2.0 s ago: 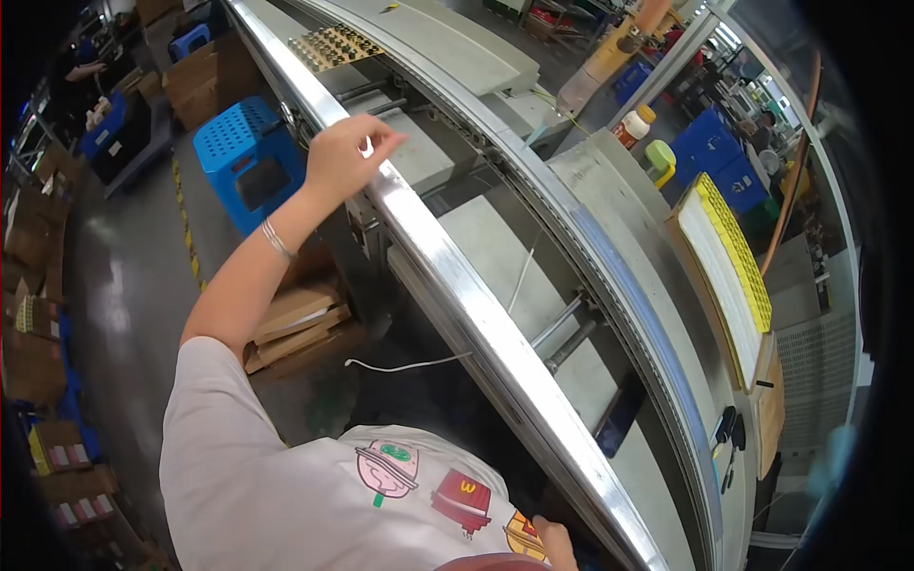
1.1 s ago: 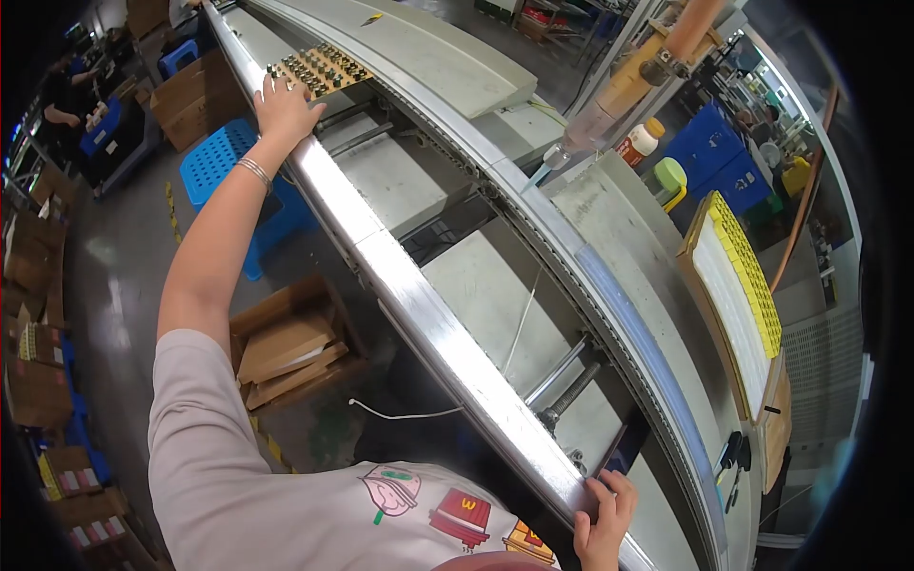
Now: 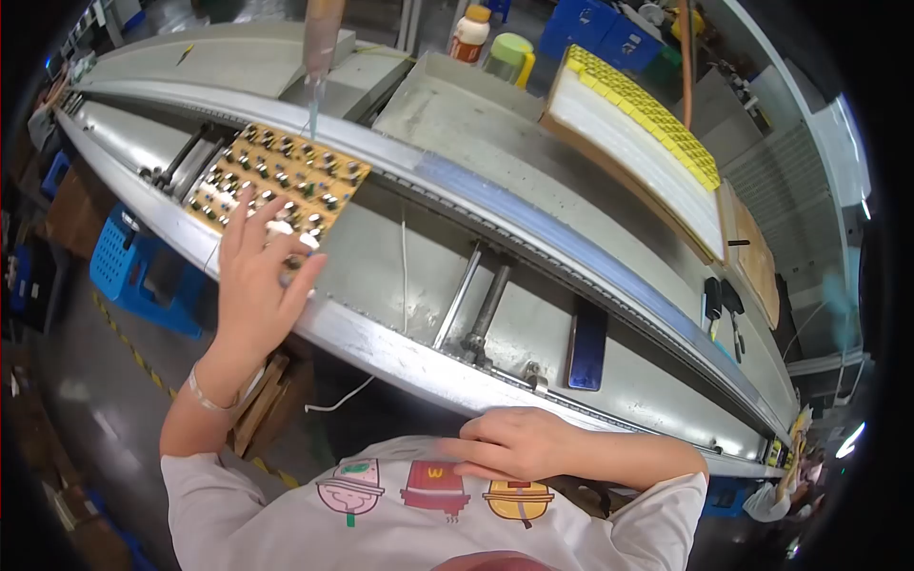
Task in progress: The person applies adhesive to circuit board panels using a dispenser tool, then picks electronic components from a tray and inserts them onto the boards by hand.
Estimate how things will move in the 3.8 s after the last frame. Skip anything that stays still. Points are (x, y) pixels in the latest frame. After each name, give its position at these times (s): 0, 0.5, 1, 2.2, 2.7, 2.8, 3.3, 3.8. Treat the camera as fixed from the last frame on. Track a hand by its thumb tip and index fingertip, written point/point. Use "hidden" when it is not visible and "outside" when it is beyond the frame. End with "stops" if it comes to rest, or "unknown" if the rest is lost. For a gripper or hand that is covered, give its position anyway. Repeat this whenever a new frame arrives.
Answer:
yellow circuit board panel: (278, 190) (437, 276) stops
adhesive dispenser with blue nozzle: (324, 21) (324, 21) (314, 98) (444, 231) (437, 191) (440, 191) (401, 280) (418, 254)
left hand: (315, 257)/(297, 254) (381, 300)/(365, 286) outside (505, 103)/(493, 114) (525, 105)/(507, 116) (520, 114)/(503, 125) (482, 130)/(466, 139) (505, 106)/(483, 114)
right hand: (458, 473)/(437, 448) (466, 471)/(449, 454) (473, 471)/(458, 456) (475, 474)/(457, 455) (473, 470)/(456, 452) stops

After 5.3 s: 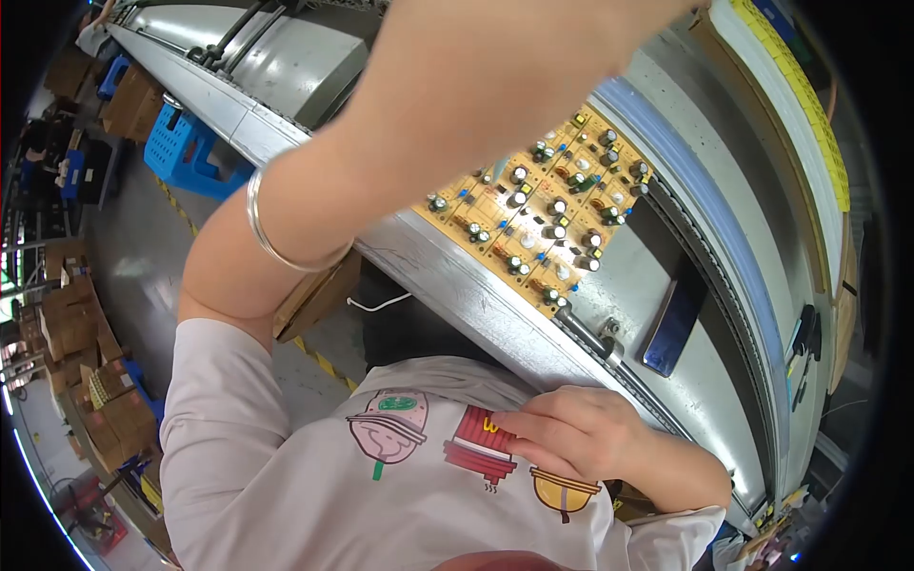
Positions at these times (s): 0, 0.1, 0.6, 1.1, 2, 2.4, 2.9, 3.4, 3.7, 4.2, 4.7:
adhesive dispenser with blue nozzle: (500, 170) (570, 11) (477, 156) (547, 3) (522, 56) (507, 60) outside outside (433, 122) (540, 90) hidden
right hand: (509, 443)/(498, 418) (510, 443)/(498, 418) (512, 445)/(499, 416) (511, 443)/(499, 414) (507, 435)/(494, 402) (501, 429)/(487, 398) (487, 431)/(474, 399) unknown

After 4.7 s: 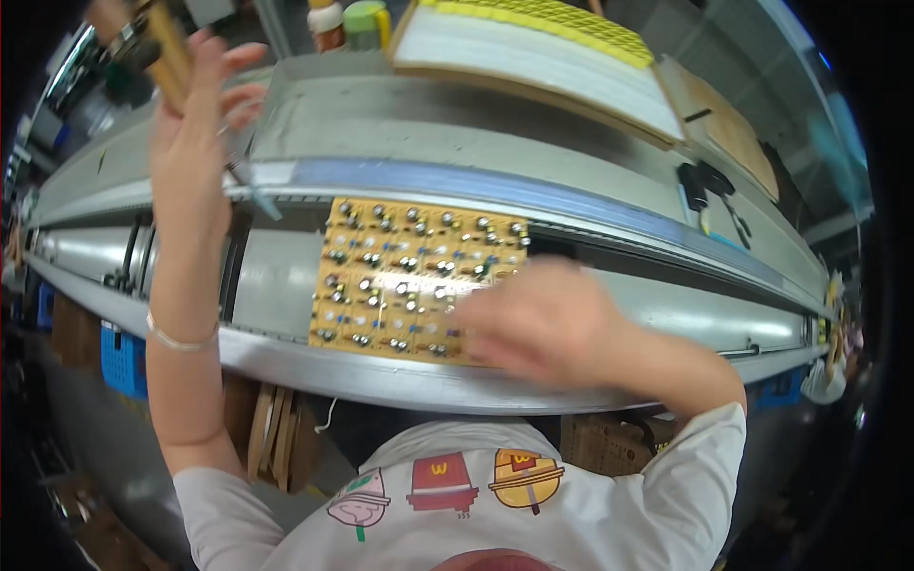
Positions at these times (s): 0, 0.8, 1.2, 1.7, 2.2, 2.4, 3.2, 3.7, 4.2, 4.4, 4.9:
adhesive dispenser with blue nozzle: (171, 69) (72, 140) stops
small yellow transformer: hidden (638, 36) (601, 99) (510, 240) (504, 240) (504, 241) (522, 245) (524, 249) (493, 241) (492, 238) hidden
small yellow transformer: hidden outside (439, 53) (474, 222) (460, 231) (463, 234) (488, 239) (492, 241) (462, 234) (458, 235) (454, 235)
left hand: (209, 54)/(231, 59) outside unknown
right hand: (478, 336)/(460, 304) (633, 44)/(636, 36) unknown

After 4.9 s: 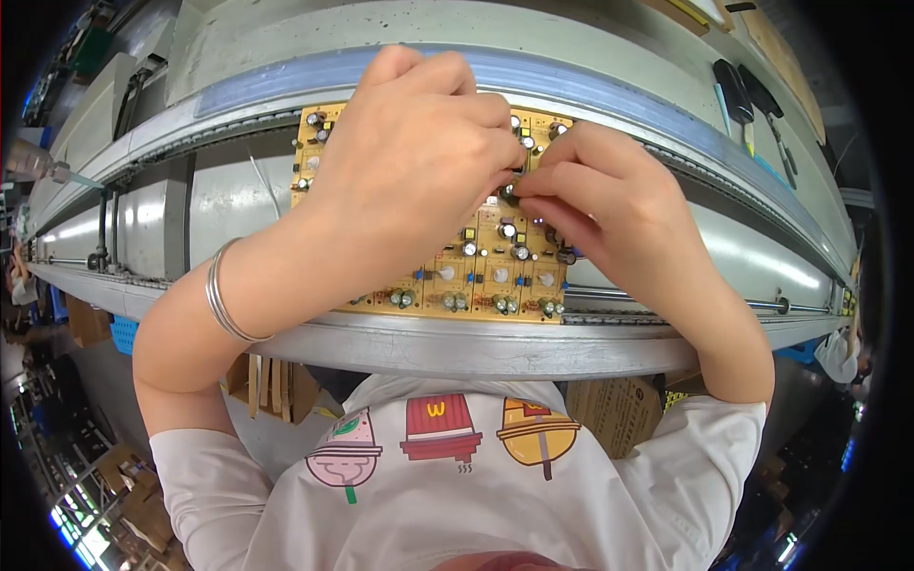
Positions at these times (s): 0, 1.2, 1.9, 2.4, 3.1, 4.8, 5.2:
small yellow transformer: hidden hidden (501, 283) (503, 282) (525, 287) stops
small yellow transformer: hidden hidden hidden hidden hidden (510, 119) (491, 161)
left hand: (488, 174)/(498, 156) outside (483, 301)/(493, 260) (484, 288)/(485, 270) (496, 295)/(510, 284) outside (432, 171)/(443, 128)

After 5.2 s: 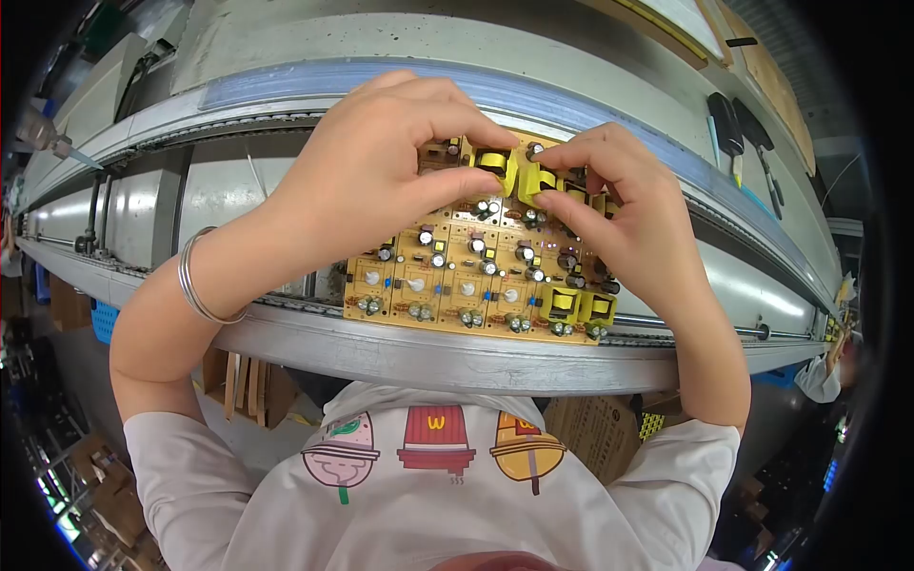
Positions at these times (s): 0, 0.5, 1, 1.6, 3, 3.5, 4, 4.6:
small yellow transformer: (494, 168) (503, 175) (478, 176) (480, 173) (516, 195) stops
small yellow transformer: hidden hidden hidden hidden hidden (533, 298) (549, 303) (572, 306)
small yellow transformer: hidden hidden hidden hidden hidden (478, 297) (487, 297) (526, 305)
left hand: (481, 185)/(496, 144) (483, 182)/(481, 160) (460, 182)/(467, 162) (460, 181)/(471, 164) unknown
right hand: (548, 202)/(548, 161) (557, 201)/(550, 171) (537, 193)/(529, 162) (562, 166)/(553, 140) unknown

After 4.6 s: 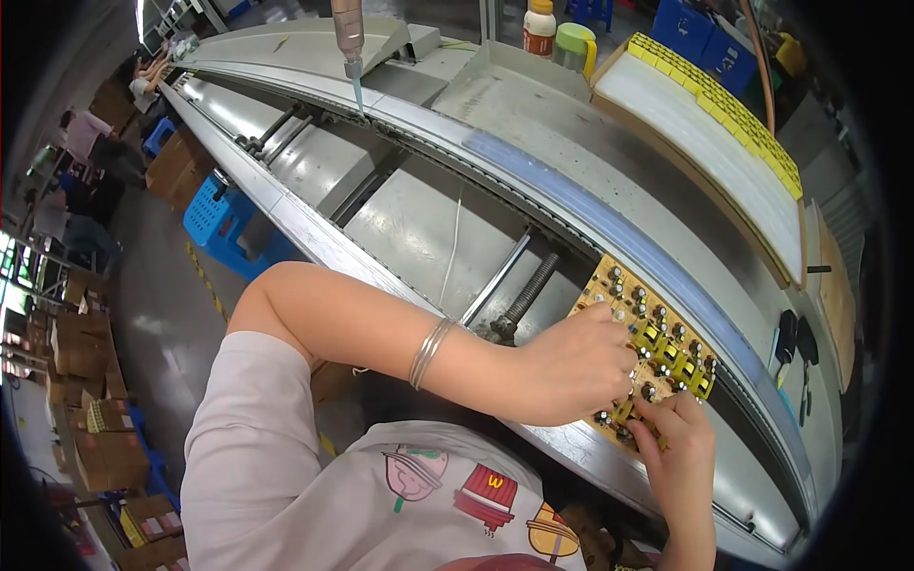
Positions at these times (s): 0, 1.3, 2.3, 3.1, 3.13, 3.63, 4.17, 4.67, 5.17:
small yellow transformer: hidden hidden hidden hidden hidden hidden hidden (730, 136) (706, 253)
left hand: (598, 401)/(599, 394) (625, 379)/(644, 373) unknown
right hand: (635, 428)/(641, 405) (738, 322)/(746, 294) unknown

